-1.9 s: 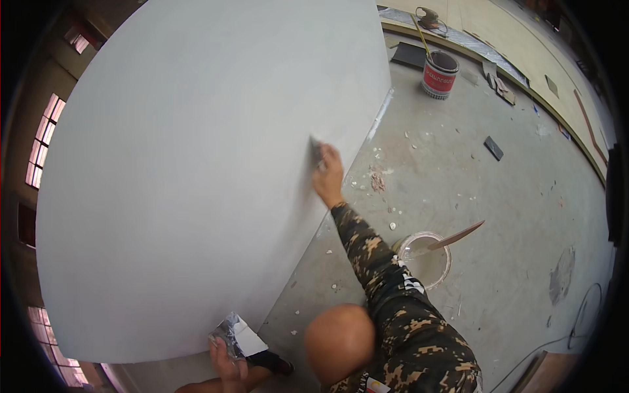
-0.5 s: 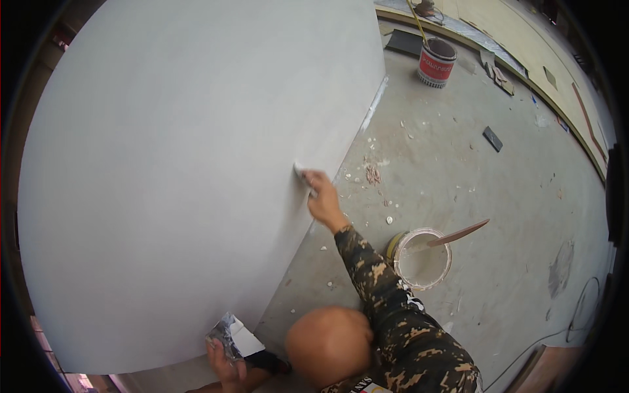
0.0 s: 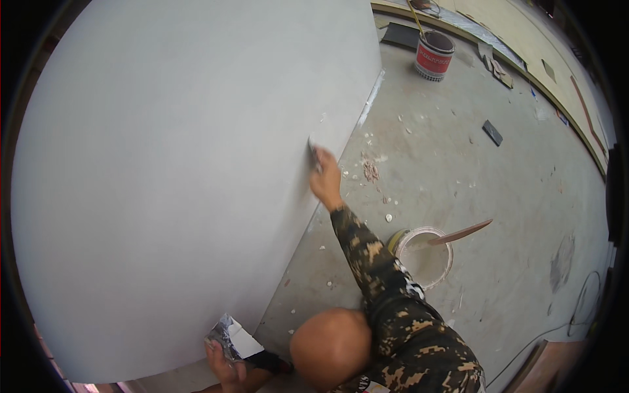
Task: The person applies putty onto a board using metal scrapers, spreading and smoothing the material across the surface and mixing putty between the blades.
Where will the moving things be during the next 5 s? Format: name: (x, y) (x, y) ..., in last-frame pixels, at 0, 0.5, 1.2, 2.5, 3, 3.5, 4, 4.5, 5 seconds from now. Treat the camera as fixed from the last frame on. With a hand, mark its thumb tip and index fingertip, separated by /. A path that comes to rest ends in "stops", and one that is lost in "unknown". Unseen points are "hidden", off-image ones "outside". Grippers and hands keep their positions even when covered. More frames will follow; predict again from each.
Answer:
wide metal putty scraper: (236, 338) (239, 338) (280, 260) (248, 308) (249, 319) (246, 323) (246, 323) (252, 325) (273, 257)
smaller metal putty scraper: (313, 154) (328, 139) (315, 250) (352, 94) (294, 196) (326, 121) (346, 95) (287, 227) (310, 242)
left hand: (211, 341)/(215, 328) (215, 341)/(219, 330) (254, 259)/(259, 249) (230, 311)/(230, 301) (229, 322)/(232, 313) (227, 326)/(229, 317) (227, 326)/(228, 316) (232, 326)/(236, 318) (250, 256)/(254, 244)
right hand: (321, 168)/(316, 146) (337, 152)/(329, 131) (335, 267)/(312, 254) (354, 100)/(347, 89) (310, 209)/(293, 186) (332, 139)/(328, 118) (350, 101)/(341, 91) (306, 240)/(285, 220) (331, 267)/(310, 249)

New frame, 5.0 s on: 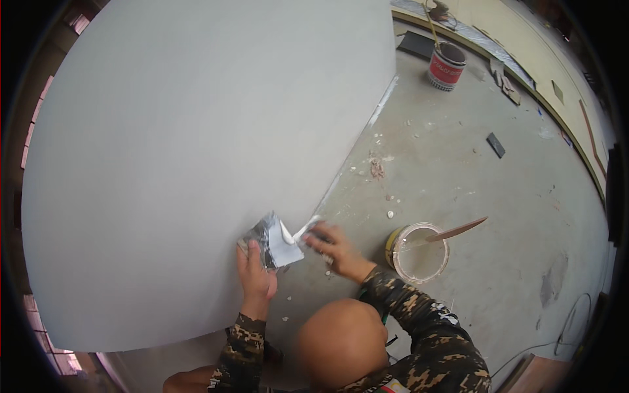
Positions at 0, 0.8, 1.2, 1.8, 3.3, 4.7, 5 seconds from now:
wide metal putty scraper: (273, 243) (257, 281) (251, 301) (250, 302) (261, 297) (257, 297) (259, 316)
smaller metal putty scraper: (309, 232) (363, 113) (322, 154) (358, 108) (339, 114) (336, 254) (365, 270)
left hand: (251, 241)/(255, 230) (239, 281)/(238, 274) (235, 301)/(237, 296) (234, 303)/(233, 294) (242, 293)/(245, 284) (238, 294)/(243, 286) (240, 313)/(243, 304)
right hand: (327, 258)/(308, 238) (365, 120)/(358, 108) (332, 174)/(322, 150) (360, 117)/(354, 105) (343, 128)/(339, 111) (346, 270)/(337, 250) (376, 281)/(363, 264)

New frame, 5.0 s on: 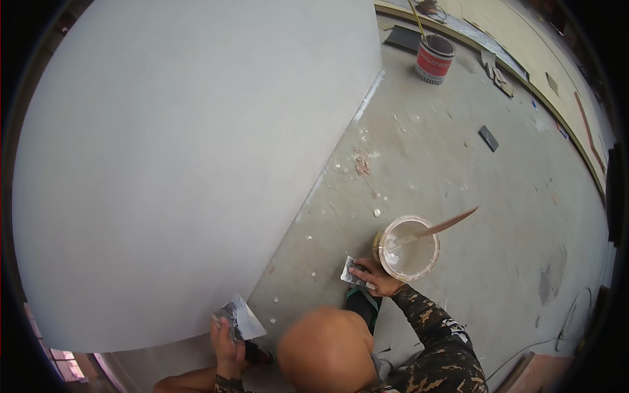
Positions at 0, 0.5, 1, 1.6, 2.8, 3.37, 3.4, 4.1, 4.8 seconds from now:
wide metal putty scraper: (241, 319) (248, 305) (261, 270) (280, 291) (375, 303) (277, 219) (274, 203) (299, 47) (265, 69)
smaller metal putty scraper: (356, 273) (386, 185) (323, 234) hidden hidden (495, 175) (499, 154) (334, 58) (345, 78)
yellow putty can with wooden stick: (407, 249) (449, 140) stops
left hand: (221, 316)/(225, 307) (230, 304)/(234, 291) (236, 273)/(239, 259) (262, 293)/(275, 287) (358, 305)/(369, 300) (259, 216)/(255, 221) (252, 192)/(253, 193) (291, 27)/(290, 33) (240, 51)/(244, 55)
right hand: (368, 284)/(352, 266) (387, 192)/(378, 170) (362, 243)/(321, 242) (431, 327)/(427, 324) (450, 298)/(447, 303) (497, 187)/(492, 184) (503, 161)/(498, 156) (366, 78)/(330, 62) (348, 88)/(344, 74)

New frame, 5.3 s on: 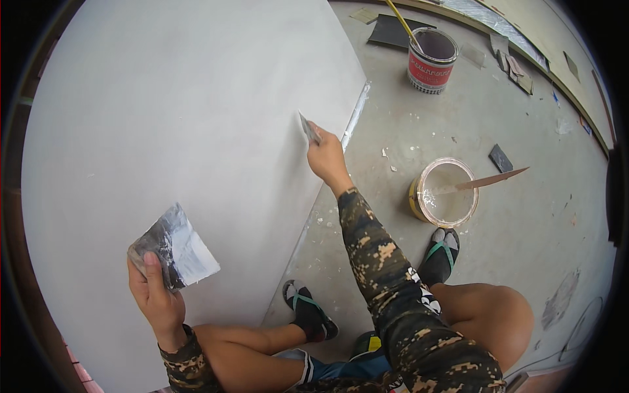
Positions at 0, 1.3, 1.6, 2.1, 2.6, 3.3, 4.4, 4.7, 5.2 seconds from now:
wide metal putty scraper: (178, 250) (178, 249) (180, 247) (182, 246) (184, 244) (212, 223) (225, 244) (203, 236) (207, 247)
smaller metal putty scraper: (310, 129) (265, 172) (310, 121) (316, 137) (301, 166) (287, 176) (268, 247) (275, 221) (277, 240)
right hand: (312, 142)/(308, 124) (281, 184)/(271, 158) (312, 140)/(309, 117) (323, 150)/(315, 130) (311, 184)/(301, 160) (316, 179)/(300, 150) (269, 268)/(256, 250) (290, 250)/(281, 222) (285, 219)/(279, 220)

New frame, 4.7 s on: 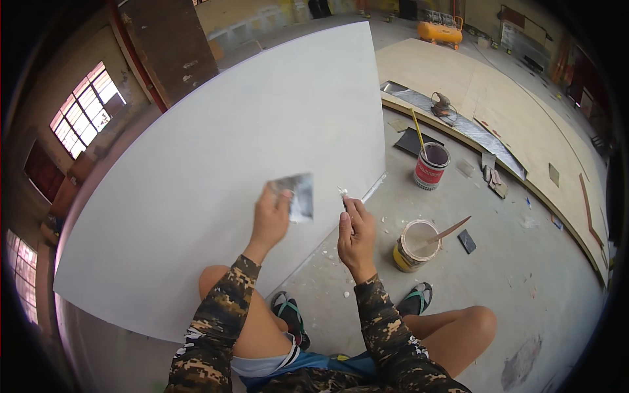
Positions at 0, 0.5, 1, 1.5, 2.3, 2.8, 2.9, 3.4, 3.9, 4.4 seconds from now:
wide metal putty scraper: (295, 196) (297, 201) (246, 186) (237, 179) (263, 176) (312, 199) (313, 203) (292, 184) (291, 190) (315, 234)
smaller metal putty scraper: (344, 197) (327, 221) (330, 152) (303, 158) (314, 201) (344, 198) (357, 186) (317, 215) (336, 197) (333, 203)
left hand: (287, 191)/(285, 184) (292, 199)/(291, 186) (236, 185)/(235, 172) (226, 181)/(225, 168) (253, 173)/(254, 166) (305, 193)/(304, 188) (303, 192)/(303, 187) (282, 192)/(281, 184) (277, 186)/(284, 187) (314, 205)/(329, 224)
right hand: (345, 214)/(345, 200) (339, 208)/(331, 212) (328, 159)/(329, 143) (305, 174)/(299, 149) (313, 221)/(311, 198) (337, 209)/(340, 191) (353, 200)/(358, 184) (307, 231)/(307, 211) (339, 215)/(337, 198) (344, 213)/(338, 196)

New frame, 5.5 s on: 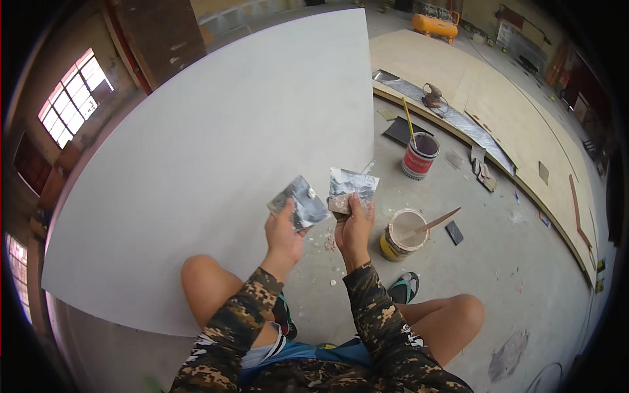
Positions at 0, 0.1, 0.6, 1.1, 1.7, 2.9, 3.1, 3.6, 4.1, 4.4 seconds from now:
wide metal putty scraper: (300, 203) (307, 207) (304, 206) (301, 210) (315, 228) (319, 232) (320, 236) (317, 245) (314, 231) (315, 220)
smaller metal putty scraper: (352, 191) (344, 191) (343, 201) (334, 221) (316, 266) (330, 257) (329, 285) (355, 263) (371, 248) (395, 246)
left hand: (294, 201)/(291, 194) (306, 205)/(301, 197) (306, 205)/(298, 198) (305, 208)/(300, 204) (315, 225)/(310, 217) (318, 227)/(315, 221) (319, 231)/(314, 223) (317, 239)/(311, 231) (313, 223)/(308, 216) (312, 211)/(310, 199)
right hand: (353, 194)/(359, 190) (348, 201)/(354, 194) (337, 210)/(341, 200) (328, 222)/(331, 216) (317, 254)/(328, 251) (330, 253)/(334, 250) (331, 283)/(329, 282) (355, 269)/(359, 261) (377, 250)/(377, 251) (397, 249)/(400, 255)

